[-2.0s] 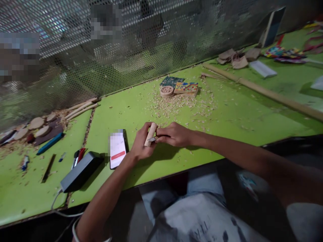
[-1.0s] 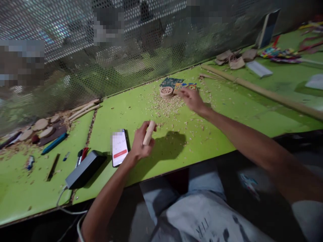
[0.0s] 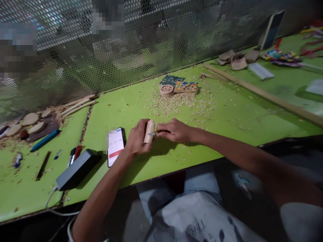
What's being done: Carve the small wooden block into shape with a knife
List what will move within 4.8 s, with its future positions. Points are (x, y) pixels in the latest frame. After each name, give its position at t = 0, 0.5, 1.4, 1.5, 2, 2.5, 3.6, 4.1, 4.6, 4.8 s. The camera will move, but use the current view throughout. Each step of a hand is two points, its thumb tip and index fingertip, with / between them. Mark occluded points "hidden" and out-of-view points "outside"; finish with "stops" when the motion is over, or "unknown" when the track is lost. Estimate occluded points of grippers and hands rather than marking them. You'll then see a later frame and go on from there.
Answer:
small wooden block: (149, 131) (151, 133) (151, 135) (151, 134) (153, 122) (153, 130) (148, 127) (151, 131) stops
small carving knife: (157, 133) (177, 92) (164, 126) (163, 126) (167, 118) (162, 128) (159, 127) (158, 136) stops
left hand: (152, 136)/(151, 123) (152, 141)/(154, 125) (157, 141)/(160, 131) (158, 142)/(160, 131) (153, 126)/(151, 116) (158, 135)/(152, 119) (148, 134)/(148, 120) (154, 138)/(153, 122) (152, 138)/(151, 124) (152, 138)/(151, 123)
right hand: (157, 136)/(158, 136) (174, 99)/(176, 102) (158, 133)/(157, 127) (158, 132)/(158, 128) (162, 123)/(166, 124) (157, 133)/(167, 134) (159, 129)/(161, 130) (156, 138)/(159, 137) stops

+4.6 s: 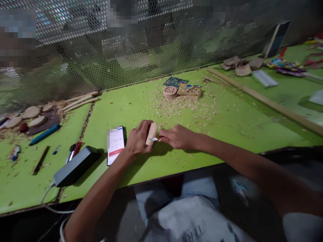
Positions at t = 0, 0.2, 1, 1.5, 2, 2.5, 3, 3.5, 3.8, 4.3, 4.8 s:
small wooden block: (152, 133) (152, 133) (151, 130) (142, 130) (148, 132) (148, 133) (153, 145) (150, 138) (151, 139) (148, 143) (151, 140)
small carving knife: (159, 138) (159, 137) (161, 129) (178, 110) (158, 139) (157, 137) (179, 105) (156, 142) (156, 143) (179, 103) (158, 141)
left hand: (154, 139)/(154, 124) (153, 139)/(153, 124) (153, 136)/(156, 125) (144, 139)/(144, 126) (150, 139)/(147, 124) (149, 140)/(144, 123) (153, 152)/(152, 132) (155, 144)/(155, 132) (155, 146)/(156, 139) (150, 153)/(156, 140) (154, 148)/(156, 134)
right hand: (158, 140)/(160, 139) (160, 139)/(161, 138) (160, 131)/(162, 129) (176, 113)/(177, 116) (157, 141)/(159, 139) (157, 140)/(160, 138) (174, 110)/(177, 115) (156, 145)/(157, 144) (156, 145)/(158, 144) (175, 105)/(179, 112) (158, 144)/(160, 143)

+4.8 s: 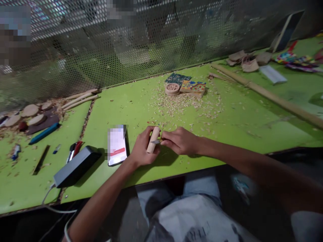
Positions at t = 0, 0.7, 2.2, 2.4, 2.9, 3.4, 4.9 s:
small wooden block: (153, 140) (154, 139) (152, 136) (151, 134) (148, 132) (152, 135) (151, 137)
small carving knife: (161, 141) (161, 144) (163, 130) (164, 129) (161, 139) stops
left hand: (156, 148)/(159, 134) (158, 146)/(158, 134) (156, 145)/(159, 138) (153, 142)/(154, 133) (153, 139)/(149, 126) (157, 139)/(152, 126) (155, 144)/(153, 129)
right hand: (162, 144)/(163, 143) (162, 147)/(162, 144) (163, 133)/(163, 131) (166, 127)/(167, 125) (160, 142)/(162, 141) stops

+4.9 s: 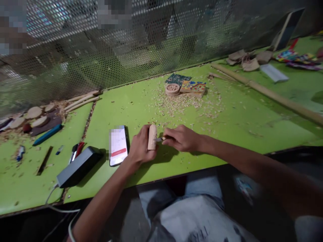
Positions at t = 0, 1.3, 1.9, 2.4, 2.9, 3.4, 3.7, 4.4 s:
small wooden block: (152, 137) (158, 139) (160, 141) (158, 137) (159, 138) (156, 142) (153, 135) (157, 137)
small carving knife: (163, 138) (166, 136) (173, 121) (167, 139) (168, 138) (185, 102) (167, 136) (166, 136)
left hand: (155, 144)/(153, 129) (161, 145)/(158, 132) (163, 148)/(159, 131) (159, 144)/(155, 128) (160, 145)/(156, 129) (159, 146)/(155, 130) (156, 141)/(151, 126) (157, 143)/(152, 126)
right hand: (161, 143)/(165, 141) (168, 133)/(168, 136) (173, 123)/(177, 129) (172, 136)/(172, 138) (171, 130)/(168, 130) (184, 108)/(180, 112) (171, 132)/(170, 135) (169, 133)/(169, 133)

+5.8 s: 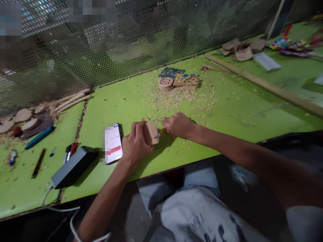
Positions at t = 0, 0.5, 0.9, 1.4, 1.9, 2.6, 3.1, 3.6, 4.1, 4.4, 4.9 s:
small wooden block: (150, 133) (151, 135) (150, 134) (152, 137) (149, 140) (151, 134) (153, 135) (151, 134) (148, 135) (145, 129) (145, 129)
small carving knife: (161, 132) (173, 105) (161, 134) (162, 136) (164, 112) (160, 137) (159, 140) (158, 135) (162, 111) (164, 114) (153, 133)
left hand: (152, 139)/(145, 122) (151, 145)/(147, 124) (152, 142)/(145, 123) (153, 145)/(148, 125) (151, 145)/(148, 126) (155, 141)/(151, 124) (155, 144)/(156, 128) (155, 141)/(155, 128) (152, 142)/(156, 132) (150, 136)/(149, 126) (149, 135)/(144, 123)
right hand: (168, 123)/(165, 125) (179, 107)/(176, 108) (166, 130)/(165, 130) (164, 126)/(164, 128) (173, 112)/(169, 114) (163, 133)/(164, 132) (162, 135)/(164, 134) (161, 127)/(161, 129) (170, 112)/(169, 114) (169, 114)/(168, 117) (157, 130)/(158, 131)

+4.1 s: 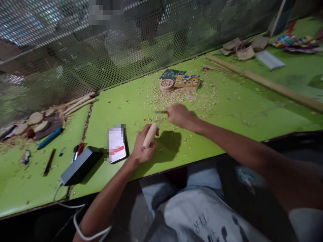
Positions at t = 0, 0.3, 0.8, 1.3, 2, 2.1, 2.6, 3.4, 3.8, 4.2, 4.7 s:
small wooden block: (150, 136) (146, 130) (147, 130) (147, 130) (146, 131) (146, 131) (150, 134) (148, 135) (143, 130) (146, 131) (147, 134)
small carving knife: (163, 112) (165, 115) (154, 133) (156, 132) (158, 127) (157, 131) (156, 135) (166, 102) (155, 132) (154, 134) (157, 119)
left hand: (154, 142)/(158, 132) (151, 137)/(150, 127) (151, 136)/(146, 124) (152, 135)/(146, 124) (150, 136)/(144, 124) (150, 136)/(144, 124) (153, 140)/(152, 129) (151, 143)/(153, 133) (148, 136)/(146, 127) (151, 136)/(146, 124) (153, 140)/(148, 127)
right hand: (171, 113)/(170, 115) (170, 115)/(169, 118) (159, 131)/(160, 131) (160, 126)/(160, 127) (163, 123)/(163, 125) (162, 128)/(162, 129) (158, 127)/(159, 129) (172, 108)/(170, 109) (160, 129)/(159, 130) (158, 129)/(159, 131) (165, 117)/(163, 120)

